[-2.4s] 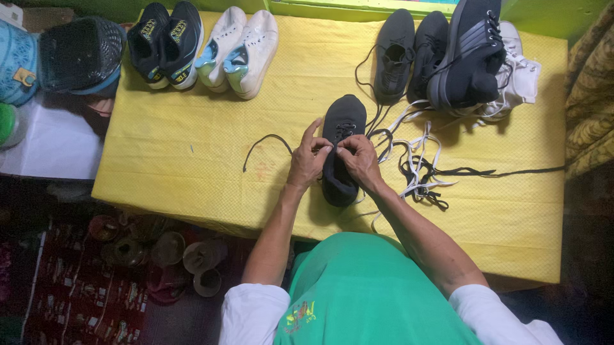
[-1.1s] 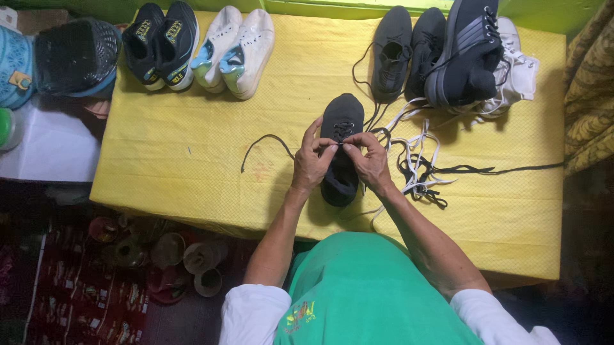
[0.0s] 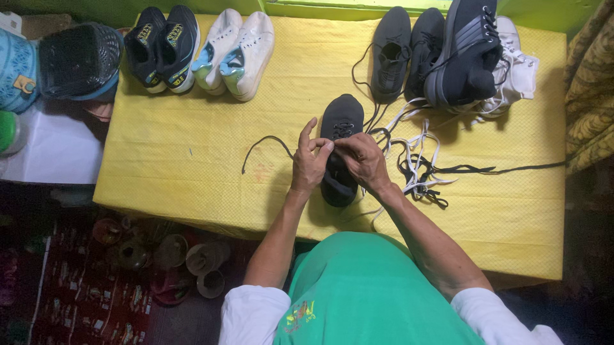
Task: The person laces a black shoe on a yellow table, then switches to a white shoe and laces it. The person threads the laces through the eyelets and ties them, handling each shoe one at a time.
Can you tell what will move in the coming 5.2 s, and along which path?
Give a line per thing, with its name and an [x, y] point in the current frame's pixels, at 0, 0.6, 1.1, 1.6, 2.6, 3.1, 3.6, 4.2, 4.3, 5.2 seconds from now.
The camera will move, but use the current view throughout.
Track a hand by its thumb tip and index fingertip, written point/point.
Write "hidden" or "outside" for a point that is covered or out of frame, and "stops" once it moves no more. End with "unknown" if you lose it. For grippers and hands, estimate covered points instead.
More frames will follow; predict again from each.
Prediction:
left hand: [330, 144]/[312, 118] [330, 157]/[312, 127] [323, 154]/[303, 129] [322, 156]/[302, 131] [325, 148]/[305, 121] [321, 148]/[311, 131] [328, 157]/[308, 128] [323, 156]/[302, 130] [324, 155]/[302, 130] [326, 157]/[309, 131]

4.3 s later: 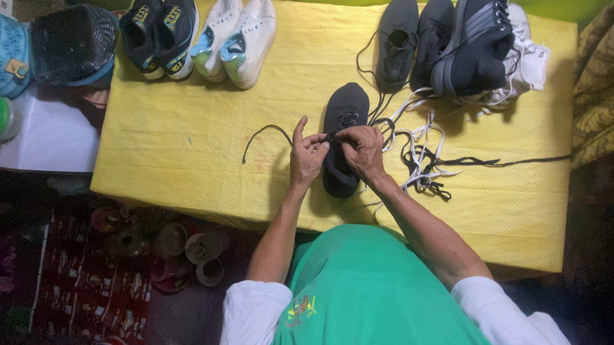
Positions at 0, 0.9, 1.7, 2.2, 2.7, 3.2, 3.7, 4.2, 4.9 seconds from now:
left hand: [326, 144]/[304, 117] [328, 146]/[310, 118] [316, 133]/[303, 113] [310, 138]/[301, 114] [315, 147]/[308, 125] [294, 152]/[286, 134] [333, 139]/[331, 116] [292, 149]/[287, 130] [331, 144]/[326, 125]
right hand: [344, 141]/[340, 137] [340, 139]/[342, 136] [346, 145]/[353, 130] [353, 149]/[364, 130] [359, 148]/[369, 130] [357, 148]/[369, 145] [360, 145]/[365, 136] [364, 144]/[369, 138] [353, 152]/[362, 130]

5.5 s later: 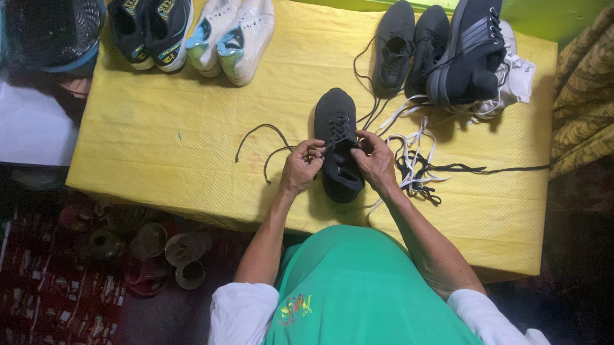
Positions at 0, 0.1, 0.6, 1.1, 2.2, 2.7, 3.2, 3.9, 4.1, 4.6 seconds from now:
black shoelace: [326, 145] [326, 145] [317, 146] [321, 137] [301, 116] [307, 102] [297, 138] [315, 107] [315, 113] [338, 133]
left hand: [321, 158]/[322, 142] [321, 156]/[322, 142] [308, 148]/[302, 131] [309, 138]/[309, 119] [261, 68]/[255, 53] [261, 71]/[255, 62] [260, 71]/[251, 47] [279, 96]/[270, 66] [271, 103]/[266, 78] [336, 143]/[335, 113]
right hand: [355, 150]/[358, 133] [349, 152]/[356, 134] [349, 151]/[354, 136] [350, 151]/[353, 137] [340, 138]/[347, 122] [320, 117]/[323, 111] [310, 135]/[316, 131] [342, 119]/[334, 112] [349, 120]/[345, 118] [349, 135]/[346, 130]

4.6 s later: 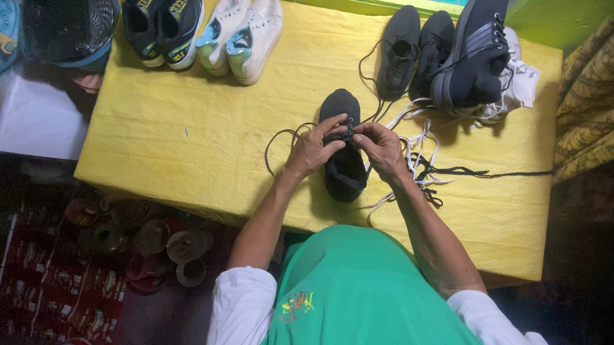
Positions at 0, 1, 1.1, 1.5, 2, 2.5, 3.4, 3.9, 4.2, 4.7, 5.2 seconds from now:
black shoelace: [345, 135] [348, 136] [348, 137] [349, 140] [348, 136] [355, 141] [360, 143] [360, 141] [360, 142] [362, 143] [364, 145]
left hand: [343, 144]/[343, 115] [341, 143]/[332, 110] [340, 142]/[331, 107] [344, 147]/[334, 109] [343, 150]/[339, 120] [352, 150]/[348, 118] [355, 149]/[354, 116] [357, 149]/[355, 114] [356, 148]/[356, 113] [353, 154]/[350, 116] [329, 146]/[320, 112]
right hand: [356, 137]/[353, 132] [357, 146]/[355, 137] [355, 146]/[354, 136] [355, 143]/[355, 141] [354, 156]/[357, 143] [364, 151]/[360, 147] [363, 153]/[362, 147] [366, 148]/[360, 143] [363, 147]/[360, 145] [369, 143]/[365, 146] [392, 143]/[389, 144]

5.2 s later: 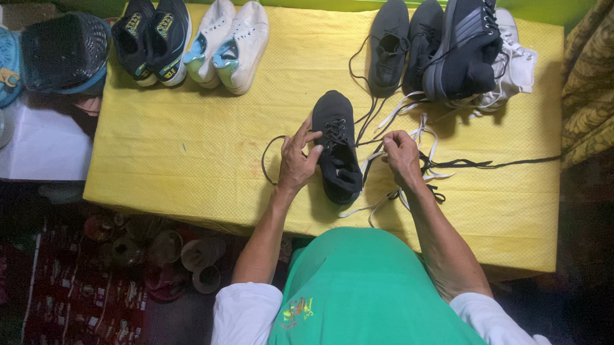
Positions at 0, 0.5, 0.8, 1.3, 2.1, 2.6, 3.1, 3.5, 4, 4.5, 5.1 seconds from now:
black shoelace: [359, 144] [347, 144] [355, 143] [351, 145] [359, 143] [345, 140] [359, 146] [354, 144] [356, 145] [347, 140] [347, 143]
left hand: [321, 148]/[308, 116] [319, 144]/[319, 115] [308, 142]/[305, 112] [314, 143]/[312, 115] [310, 143]/[308, 115] [320, 140]/[323, 113] [313, 134]/[313, 108] [316, 136]/[308, 110] [324, 140]/[320, 110] [317, 141]/[313, 115] [335, 150]/[330, 117]
right hand: [386, 139]/[384, 140] [351, 153]/[353, 147] [375, 144]/[376, 146] [360, 148]/[360, 136] [394, 144]/[394, 136] [352, 150]/[350, 139] [377, 149]/[377, 143] [369, 150]/[369, 135] [368, 150]/[370, 145] [369, 148]/[371, 133] [349, 150]/[351, 143]

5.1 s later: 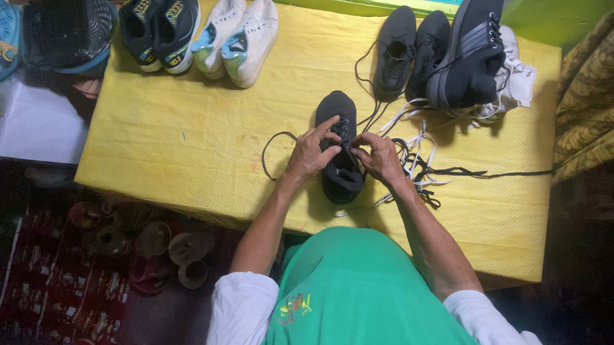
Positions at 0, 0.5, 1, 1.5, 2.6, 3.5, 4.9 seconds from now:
black sneaker: [340, 147] [339, 147] [339, 147] [339, 147] [339, 149] [384, 80] [458, 7]
black shoelace: [350, 143] [352, 143] [358, 147] [342, 136] [340, 135] [389, 60] outside
left hand: [339, 149]/[337, 115] [340, 145]/[339, 112] [326, 147]/[320, 117] [336, 154]/[323, 123] [313, 153]/[314, 147] [359, 112]/[353, 93] [433, 29]/[423, 22]
right hand: [352, 150]/[354, 143] [357, 143]/[361, 146] [367, 146]/[369, 156] [347, 157]/[356, 149] [364, 148]/[355, 150] [419, 98]/[395, 99] [495, 8]/[461, 20]

